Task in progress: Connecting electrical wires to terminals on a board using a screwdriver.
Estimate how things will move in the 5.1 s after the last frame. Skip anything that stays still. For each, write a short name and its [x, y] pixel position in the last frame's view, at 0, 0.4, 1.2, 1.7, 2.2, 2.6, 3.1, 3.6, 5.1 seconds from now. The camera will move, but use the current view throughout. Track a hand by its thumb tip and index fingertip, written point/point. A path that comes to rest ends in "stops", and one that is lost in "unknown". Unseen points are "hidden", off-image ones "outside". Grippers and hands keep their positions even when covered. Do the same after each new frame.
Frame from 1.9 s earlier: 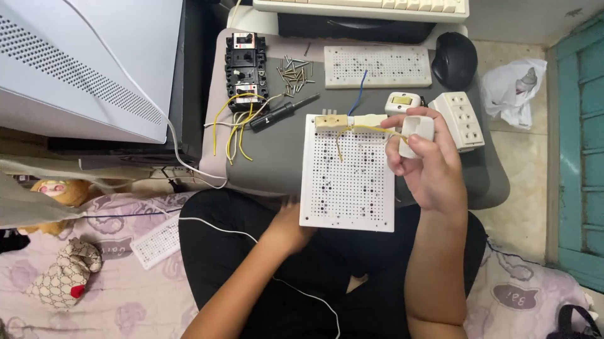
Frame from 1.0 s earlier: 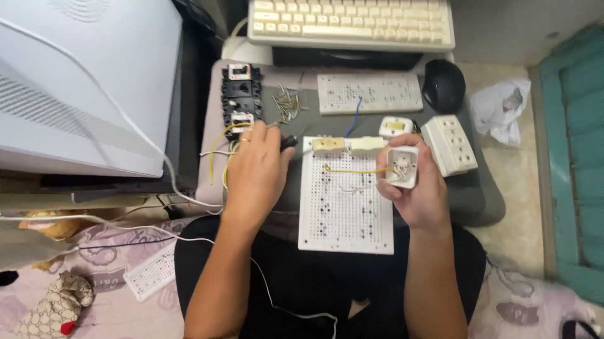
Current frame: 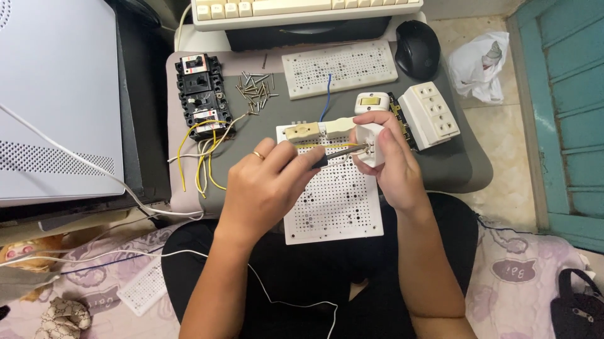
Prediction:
white switch with green rocker: [370, 145] [371, 149] [368, 148] [366, 148] [366, 149] [365, 148] [362, 150] [360, 152] [357, 150]
black-handled screwdriver: [323, 159] [320, 163] [312, 169] [315, 171] [316, 168] [317, 171] [313, 172] [311, 176] [290, 182]
short yellow wire: [330, 145] [331, 152] [312, 150] [313, 150] [313, 151] [311, 151] [315, 156] [312, 159] [307, 164]
left hand: [317, 160]/[322, 151] [322, 169]/[316, 156] [309, 174]/[310, 164] [312, 173]/[310, 168] [315, 167]/[317, 170] [318, 175]/[313, 167] [316, 175]/[305, 175] [313, 186]/[302, 175] [291, 186]/[287, 174]
right hand: [388, 126]/[358, 118] [386, 133]/[356, 124] [383, 133]/[354, 122] [381, 132]/[353, 121] [379, 133]/[353, 122] [377, 133]/[353, 121] [373, 136]/[349, 125] [370, 139]/[346, 128] [344, 155]/[341, 134]

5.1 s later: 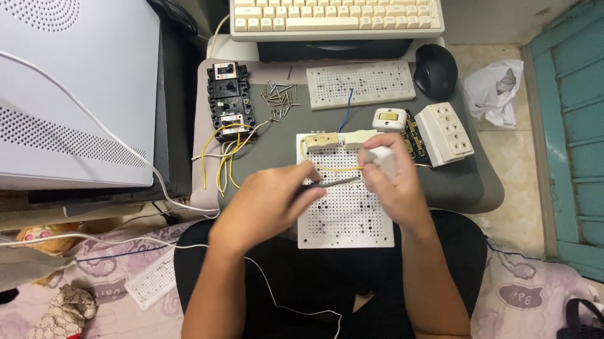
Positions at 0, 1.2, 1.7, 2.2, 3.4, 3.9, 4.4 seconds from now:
white switch with green rocker: [377, 161] [405, 172] [417, 164] [388, 153] [381, 152] [373, 156] [373, 155]
black-handled screwdriver: [314, 186] [294, 217] [294, 217] [294, 217] [286, 152] [330, 171] [334, 168]
short yellow wire: [330, 170] [305, 172] [273, 177] [246, 111] [250, 134] stops
short white wire: hidden [374, 189] [313, 155] [258, 124] stops
left hand: [315, 189]/[311, 178] [304, 177]/[302, 177] [337, 185]/[334, 187] [237, 128]/[241, 119] [286, 159]/[284, 153] [324, 179]/[342, 158] [324, 176]/[334, 169]
right hand: [365, 165]/[363, 145] [387, 175]/[390, 149] [417, 162]/[422, 138] [402, 148]/[387, 125] [404, 145]/[380, 122] [395, 150]/[374, 128] [393, 149]/[373, 128]

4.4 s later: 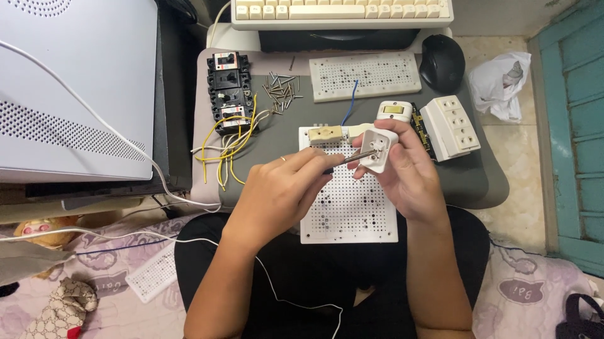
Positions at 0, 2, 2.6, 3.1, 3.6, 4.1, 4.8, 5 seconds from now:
white switch with green rocker: [377, 150] [600, 22] [396, 148] [392, 148] [382, 151] [376, 153] [466, 117] [437, 126]
black-handled screwdriver: [338, 164] [339, 151] [352, 166] [346, 166] [337, 168] [330, 168] [317, 153] [305, 141]
left hand: [327, 172]/[337, 165] [320, 164]/[325, 148] [336, 175]/[340, 160] [330, 180]/[345, 166] [327, 174]/[331, 158] [321, 179]/[325, 157] [311, 164]/[310, 149] [298, 146]/[302, 138]
right hand: [397, 144]/[377, 122] [587, 38]/outside [420, 143]/[396, 116] [402, 149]/[388, 122] [387, 153]/[377, 128] [377, 155]/[370, 130] [445, 132]/[464, 96] [429, 138]/[439, 107]

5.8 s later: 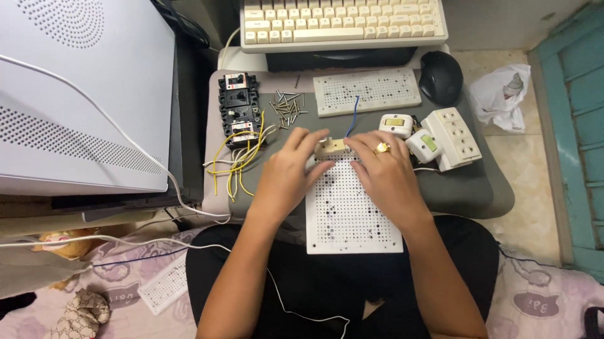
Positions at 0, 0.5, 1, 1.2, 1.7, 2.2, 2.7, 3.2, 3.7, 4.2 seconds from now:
black-handled screwdriver: hidden hidden hidden hidden hidden hidden hidden [290, 150] [293, 169] [299, 173]
large white perforated board with fuse holders: [353, 195] [353, 218] [352, 218] [352, 216] [349, 204] [351, 206] [351, 206] [351, 206] [342, 217] [343, 224]
tan fuse cover: [331, 147] [332, 167] [332, 165] [327, 157] [334, 155] [430, 135] [433, 120] [425, 121] [417, 122] [417, 122]
left hand: [325, 164]/[324, 139] [325, 174]/[323, 163] [325, 170]/[320, 161] [321, 165]/[315, 155] [328, 162]/[324, 151] [326, 158]/[332, 141] [316, 158]/[325, 144] [293, 154]/[308, 131] [294, 166]/[286, 152] [315, 169]/[310, 156]
right hand: [353, 161]/[344, 140] [340, 172]/[338, 159] [340, 173]/[338, 158] [340, 172]/[339, 152] [339, 162]/[336, 143] [437, 132]/[442, 131] [443, 115]/[443, 115] [385, 140]/[392, 124] [332, 179]/[328, 166] [331, 184]/[327, 173]

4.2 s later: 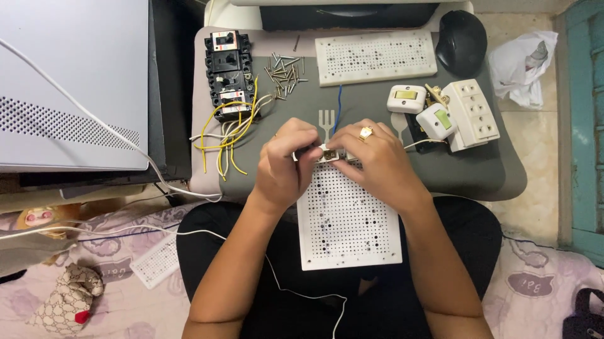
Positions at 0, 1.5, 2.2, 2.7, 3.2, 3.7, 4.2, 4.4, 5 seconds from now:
black-handled screwdriver: [302, 153] [334, 149] [337, 142] [338, 138] [336, 139] [340, 146] [338, 143] [338, 139] [338, 137]
left hand: [321, 148]/[316, 133] [332, 147]/[340, 133] [338, 150]/[350, 139] [341, 148]/[340, 141] [343, 149]/[336, 144] [342, 150]/[334, 143] [343, 149]/[336, 145] stops

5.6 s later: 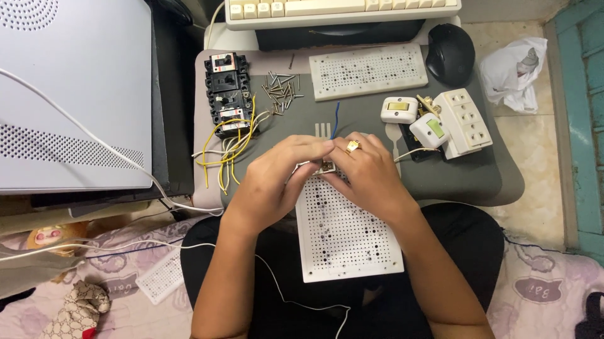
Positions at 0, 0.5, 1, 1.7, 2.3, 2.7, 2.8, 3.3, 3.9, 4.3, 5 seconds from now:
black-handled screwdriver: [319, 160] hidden hidden [312, 148] [319, 151] [319, 148] [322, 154] [318, 147] [310, 158] stops
left hand: [319, 157]/[332, 147] [329, 162]/[335, 149] [330, 163]/[339, 147] [322, 155]/[316, 142] [325, 158]/[322, 148] [316, 158]/[322, 150] [315, 161]/[324, 153] [325, 161]/[324, 152] [320, 160]/[315, 148] [323, 165]/[318, 151] [322, 160]/[318, 148]

